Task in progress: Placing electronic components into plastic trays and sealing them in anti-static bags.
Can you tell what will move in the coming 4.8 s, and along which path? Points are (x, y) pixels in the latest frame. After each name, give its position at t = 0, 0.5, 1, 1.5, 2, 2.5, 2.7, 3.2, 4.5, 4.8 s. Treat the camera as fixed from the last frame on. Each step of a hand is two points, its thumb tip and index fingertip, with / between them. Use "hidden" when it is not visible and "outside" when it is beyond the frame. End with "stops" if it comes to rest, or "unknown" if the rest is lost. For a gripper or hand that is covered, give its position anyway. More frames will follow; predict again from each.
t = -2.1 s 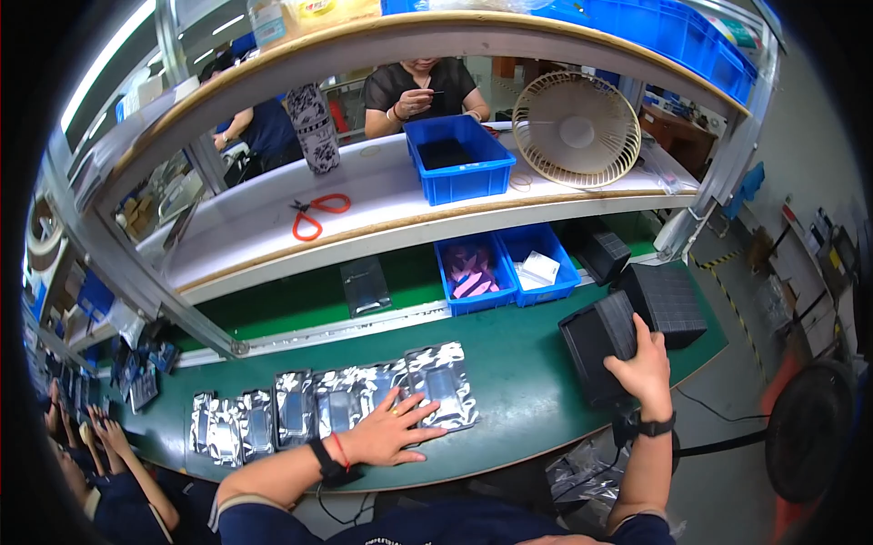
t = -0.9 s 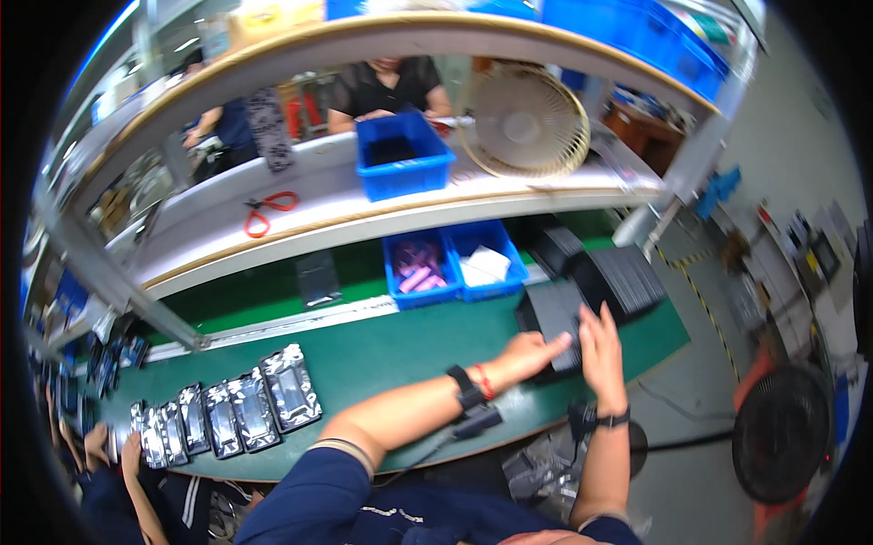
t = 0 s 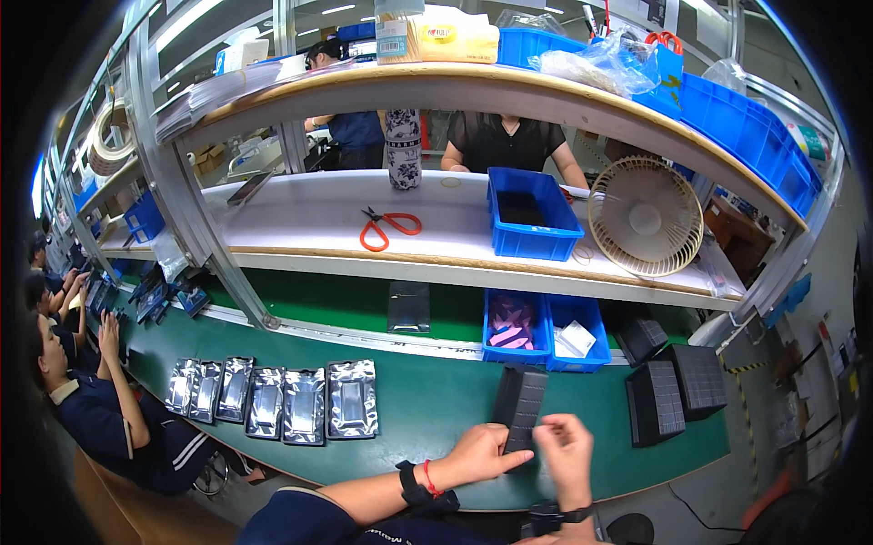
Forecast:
black plastic tray: hidden hidden (422, 412) (379, 403) (371, 423) stops
black plastic tray: hidden hidden hidden hidden (482, 436) (412, 430) stops
black plastic tray: hidden hidden hidden hidden hidden hidden hidden (482, 438) (451, 437) (451, 437)
black plastic tray: hidden hidden hidden hidden hidden hidden hidden hidden (512, 440) (489, 433)
black plastic tray: hidden hidden hidden hidden hidden hidden hidden hidden (563, 445) (540, 441)
black plastic tray: (520, 407) (475, 410) (544, 425) (547, 422) (500, 440) (536, 438) (513, 434) (567, 441) (607, 451) (575, 448)
left hand: (530, 459)/(505, 454) (490, 438)/(493, 436) (460, 418)/(440, 427) (395, 444)/(383, 436) (484, 431)/(465, 445) (442, 452)/(425, 447) (467, 446)/(454, 445) (515, 437)/(493, 449) (551, 499)/(570, 471) (526, 493)/(547, 467)
right hand: (534, 432)/(544, 425) (496, 429)/(504, 438) (591, 422)/(588, 433) (574, 422)/(573, 434) (507, 435)/(512, 446) (579, 428)/(574, 440) (530, 430)/(532, 440) (582, 436)/(577, 447) (612, 466)/(636, 444) (585, 459)/(606, 436)

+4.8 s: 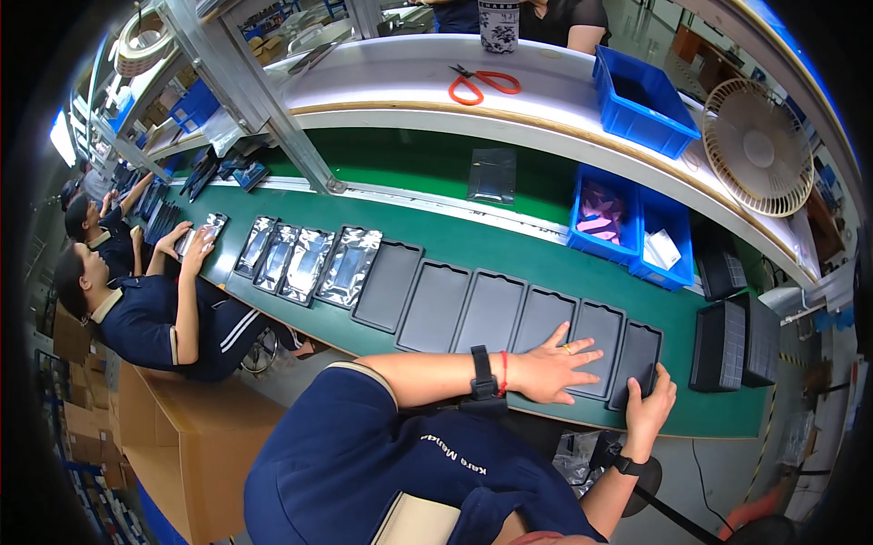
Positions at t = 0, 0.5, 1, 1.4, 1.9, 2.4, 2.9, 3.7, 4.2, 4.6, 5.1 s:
black plastic tray: (387, 285) (322, 262) (265, 249) stops
black plastic tray: (435, 307) (370, 279) (333, 266) stops
black plastic tray: (490, 315) (416, 286) (322, 264) stops
black plastic tray: (546, 327) (462, 291) (361, 272) stops
black plastic tray: (596, 349) (521, 314) (409, 278) stops
black plastic tray: (636, 367) (459, 289) stops
black plastic tray: hidden hidden (700, 332) (678, 329) (650, 337) (627, 334) (584, 328) (592, 339) (587, 335) (572, 336) (562, 352)
black plastic tray: hidden hidden hidden hidden hidden (684, 341) (665, 359) stops
stack of black plastic trays: (719, 346) (719, 346) (710, 337) (712, 334) (709, 325) stops
left hand: (566, 404)/(595, 382) (502, 373)/(527, 347) (696, 358)/(680, 354) (678, 345)/(673, 347) (645, 356)/(635, 358) (623, 340)/(606, 349) (583, 337)/(566, 344) (595, 353)/(581, 361) (594, 356)/(573, 364) (586, 335)/(567, 348) (558, 369)/(548, 357)
right hand: (633, 385)/(660, 366) (648, 365)/(668, 350) (705, 359)/(718, 353) (730, 362)/(735, 354) (648, 342)/(654, 359) (704, 344)/(701, 354) (626, 337)/(622, 348) (599, 337)/(603, 348) (599, 338)/(599, 346) (608, 339)/(599, 350) (620, 339)/(610, 347)

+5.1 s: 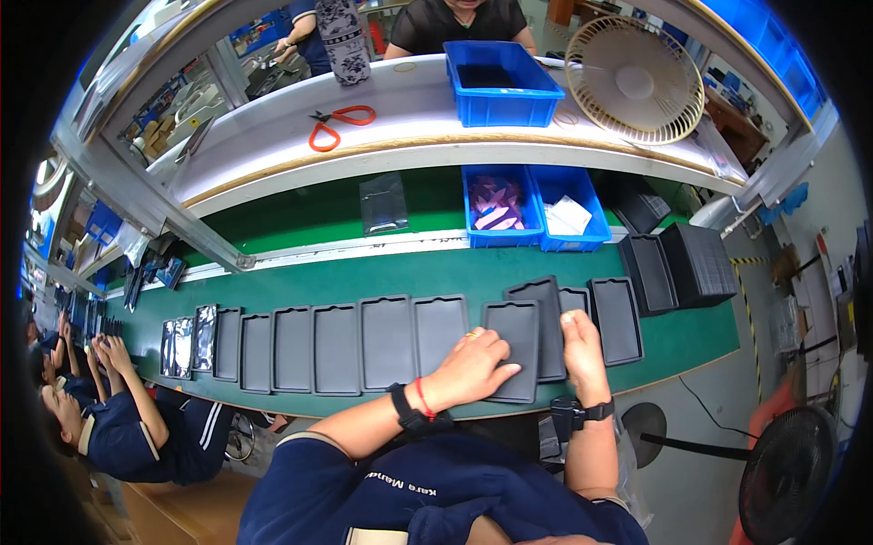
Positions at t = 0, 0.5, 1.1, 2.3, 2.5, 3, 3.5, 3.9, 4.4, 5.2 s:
black plastic tray: (510, 352) (453, 336) (460, 338) stops
black plastic tray: (540, 324) (516, 330) stops
black plastic tray: (574, 307) (570, 315) (560, 325) (571, 329) stops
left hand: (514, 367)/(500, 359) (448, 348)/(446, 345) (357, 377)/(338, 363) (250, 380)/(244, 375) (227, 377)/(209, 363) (244, 374)/(222, 361) (242, 372)/(223, 365) (237, 371)/(221, 367) (234, 373)/(218, 367) (231, 376)/(217, 371)
right hand: (565, 316)/(558, 327) (555, 329)/(566, 325) (566, 349)/(577, 333) (525, 201)/(515, 181) (518, 205)/(499, 192) (519, 217)/(503, 200) (508, 227)/(497, 209) (502, 229)/(485, 205) (497, 228)/(486, 207) (506, 209)/(504, 193)

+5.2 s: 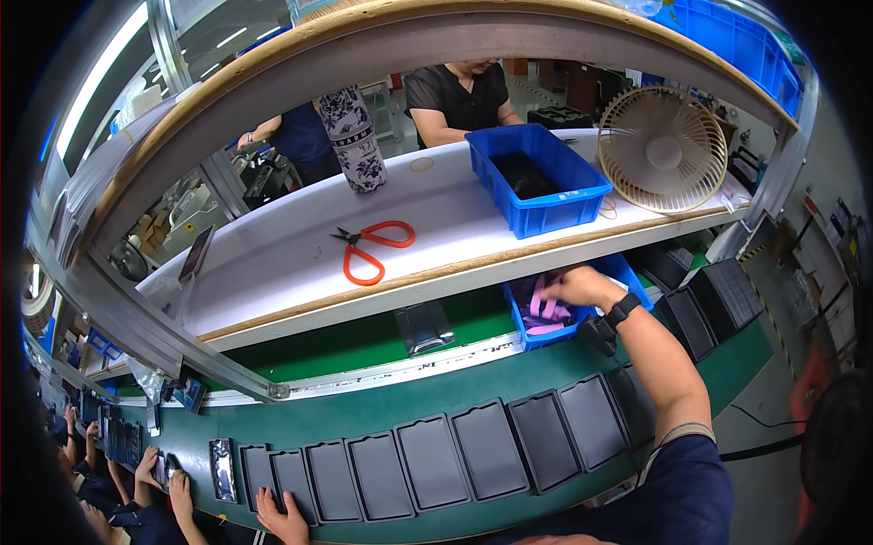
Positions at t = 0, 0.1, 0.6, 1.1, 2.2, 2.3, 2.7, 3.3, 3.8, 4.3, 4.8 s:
bunch of pink adhesive strips: (548, 297) (560, 292) (493, 438) (416, 487) (360, 518) (340, 529) outside (288, 534) (302, 523) (337, 507) (338, 498)
pink adhesive strip sheet: hidden hidden hidden hidden (381, 456) (336, 461) (260, 470) (249, 473) stops
pink adhesive strip sheet: hidden hidden hidden hidden hidden hidden hidden hidden (321, 519) (316, 482) (316, 482)
left hand: (283, 498)/(266, 494) (282, 498)/(266, 494) (372, 492)/(391, 468) (425, 494)/(437, 463) (369, 525)/(369, 504) (353, 536)/(352, 519) outside (284, 531)/(283, 520) (314, 522)/(304, 509) (351, 511)/(346, 496) (350, 498)/(352, 485)
right hand: (548, 299)/(542, 282) (560, 274)/(555, 262) (495, 438)/(484, 414) (432, 481)/(428, 452) (392, 432)/(390, 429) (339, 437)/(339, 434) (253, 457)/(256, 446) (289, 480)/(294, 468) (319, 503)/(318, 494) (347, 503)/(350, 488) (383, 436)/(376, 422)

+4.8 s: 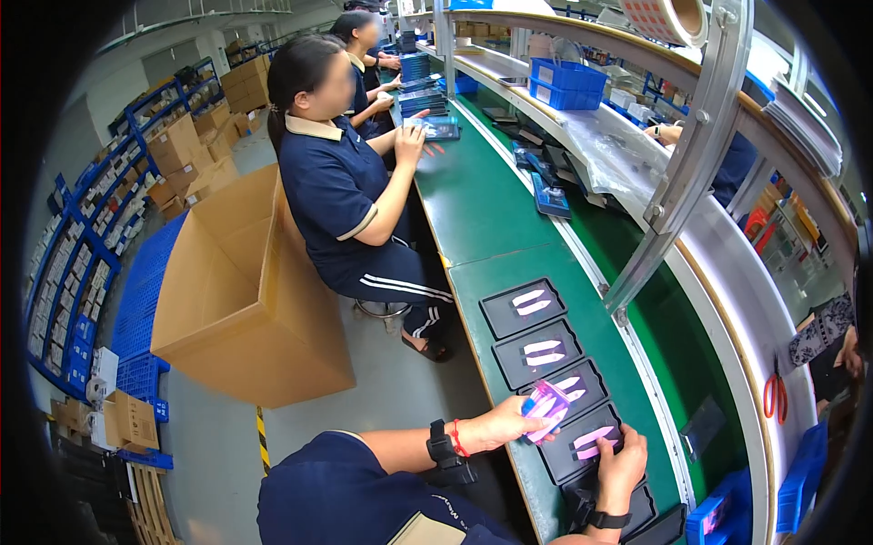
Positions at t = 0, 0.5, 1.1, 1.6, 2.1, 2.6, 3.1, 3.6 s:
black plastic tray: (654, 538) (654, 538) (654, 538) (648, 541) outside stops
bunch of pink adhesive strips: (544, 409) (556, 442) (591, 491) (608, 512) (610, 532) (631, 538) outside outside
left hand: (554, 425)/(560, 420) (557, 461)/(570, 451) (594, 505)/(603, 496) (609, 521)/(617, 516) outside/(617, 536) outside/(638, 541) outside outside
right hand: (614, 437)/(629, 430) (609, 484)/(617, 484) (614, 514)/(621, 514) outside outside outside outside outside

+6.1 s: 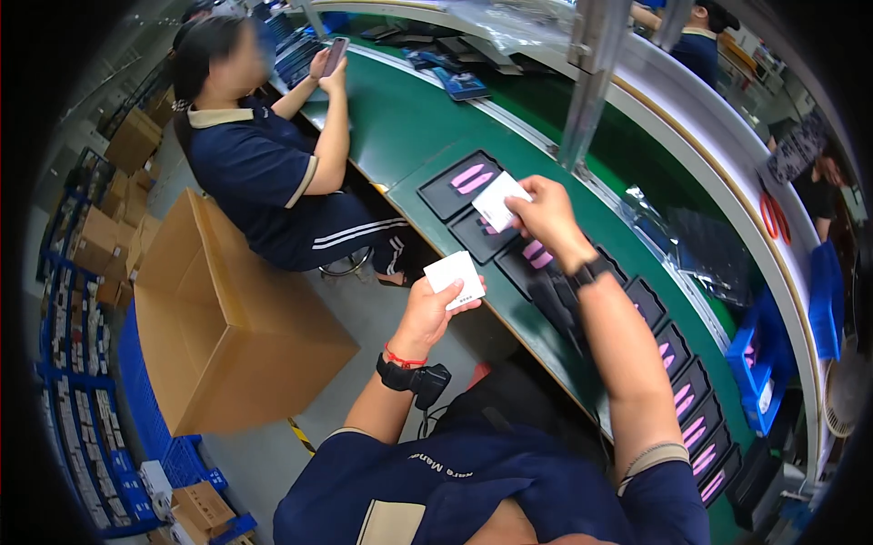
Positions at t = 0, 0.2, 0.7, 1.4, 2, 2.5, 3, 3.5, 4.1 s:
stack of white wipe packets: (454, 279) (438, 265) (446, 249) (507, 274) (564, 297) (604, 323) (620, 337) (634, 357) (671, 392)
white wipe packet: (501, 200) (453, 184) stops
left hand: (464, 278)/(471, 260) (449, 267)/(449, 248) (454, 250)/(458, 234) (514, 279)/(519, 263) (569, 304)/(575, 291) (606, 336)/(613, 321) (625, 348)/(631, 340) (637, 368)/(644, 362) (674, 400)/(676, 396)
right hand: (507, 202)/(512, 199) (477, 198)/(495, 189) (510, 215)/(527, 209) (542, 274)/(556, 264) (585, 300)/(592, 296) (624, 336)/(635, 328) (661, 369)/(667, 361) (685, 397)/(700, 392) (696, 432)/(709, 433)

